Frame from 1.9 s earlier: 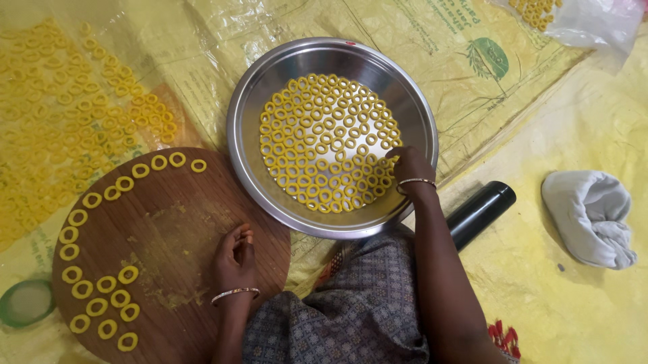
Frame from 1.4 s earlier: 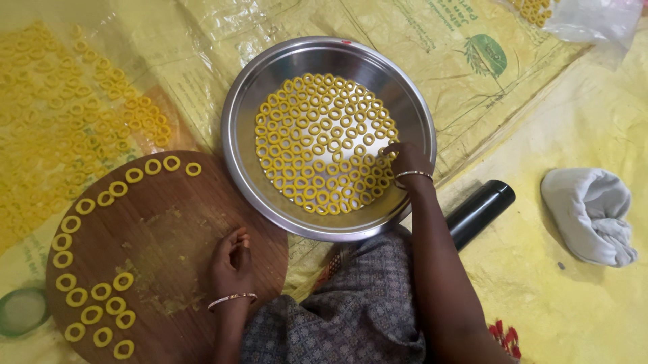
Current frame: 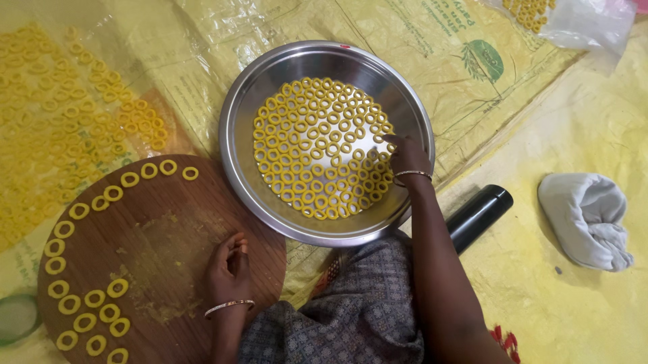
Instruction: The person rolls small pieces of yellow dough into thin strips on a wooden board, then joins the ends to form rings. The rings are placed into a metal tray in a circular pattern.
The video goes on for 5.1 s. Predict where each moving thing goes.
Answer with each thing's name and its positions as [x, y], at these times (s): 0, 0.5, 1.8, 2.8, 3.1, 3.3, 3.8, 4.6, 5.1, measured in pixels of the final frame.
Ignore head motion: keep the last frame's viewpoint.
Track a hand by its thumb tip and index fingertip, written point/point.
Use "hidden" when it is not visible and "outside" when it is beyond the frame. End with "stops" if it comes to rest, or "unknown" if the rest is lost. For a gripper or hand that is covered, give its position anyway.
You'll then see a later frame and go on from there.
small yellow dough ring: [358, 154] [358, 154] [365, 145] [370, 142] [369, 143] [369, 143] [369, 143] [369, 143] hidden
right hand: [398, 152]/[385, 135] [392, 160]/[381, 146] [384, 157]/[368, 142] [394, 148]/[381, 135] [388, 146]/[379, 132] [389, 147]/[377, 134] [391, 145]/[380, 120] [386, 139]/[371, 124] [369, 141]/[360, 122]

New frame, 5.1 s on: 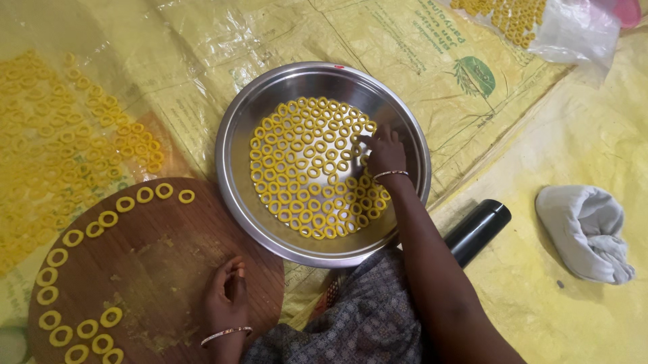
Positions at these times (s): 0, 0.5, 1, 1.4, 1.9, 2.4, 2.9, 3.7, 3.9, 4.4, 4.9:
right hand: [367, 159]/[358, 140] [379, 152]/[364, 136] [376, 154]/[364, 137] [389, 145]/[375, 128] [381, 149]/[366, 136] [378, 150]/[365, 138] [377, 145]/[365, 131] [381, 157]/[363, 147] [377, 158]/[361, 149] [381, 158]/[366, 149] [365, 151]/[352, 129]

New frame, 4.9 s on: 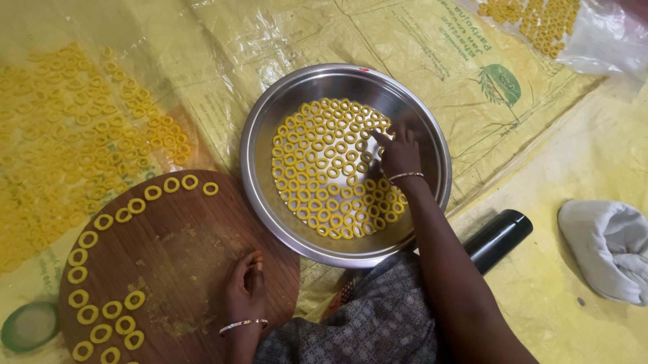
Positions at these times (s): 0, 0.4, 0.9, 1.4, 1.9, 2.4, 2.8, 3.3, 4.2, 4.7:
right hand: [385, 156]/[372, 133] [387, 158]/[374, 147] [391, 156]/[374, 142] [385, 154]/[369, 136] [385, 153]/[367, 135] [375, 151]/[360, 134] [372, 143]/[356, 121] [360, 142]/[347, 118] [358, 143]/[340, 126] [351, 144]/[335, 128]

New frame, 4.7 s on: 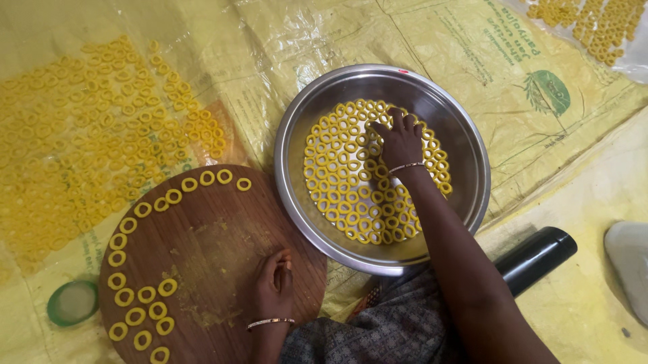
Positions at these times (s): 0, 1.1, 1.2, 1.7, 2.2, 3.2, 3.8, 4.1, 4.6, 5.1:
right hand: [387, 143]/[372, 126] [377, 145]/[358, 128] [382, 149]/[362, 128] [367, 150]/[347, 136] [392, 144]/[371, 130] [374, 141]/[372, 137] [360, 150]/[344, 141] [351, 159]/[338, 147] [350, 163]/[330, 151] [350, 164]/[332, 155]

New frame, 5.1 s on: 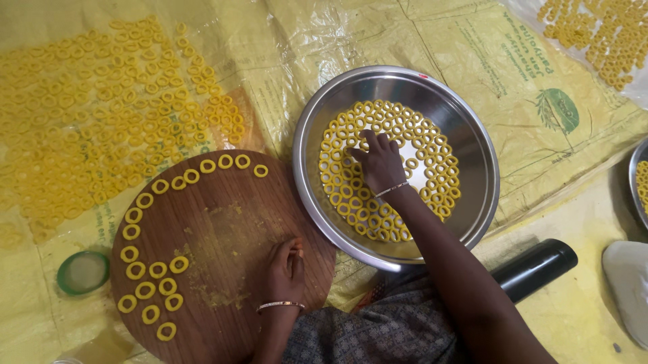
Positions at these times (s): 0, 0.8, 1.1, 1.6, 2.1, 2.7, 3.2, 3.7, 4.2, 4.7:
right hand: [365, 161]/[349, 151] [367, 175]/[348, 165] [384, 165]/[368, 147] [369, 179]/[350, 173] [367, 184]/[349, 177] [369, 175]/[353, 165] [369, 157]/[353, 140] [379, 154]/[363, 134] [390, 157]/[377, 141] [391, 155]/[377, 139]

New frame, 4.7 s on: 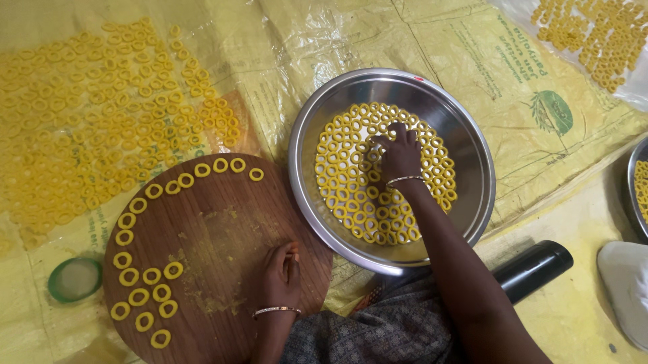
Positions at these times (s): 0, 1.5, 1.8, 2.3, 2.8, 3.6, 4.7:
small yellow dough ring: [377, 146] [373, 138] [373, 138] [370, 136] [377, 136] [392, 138] [392, 135]
right hand: [388, 157]/[374, 142] [367, 138]/[367, 133] [370, 139]/[368, 132] [368, 139]/[366, 134] [377, 136]/[370, 130] [382, 142]/[385, 139] [389, 134]/[384, 128]

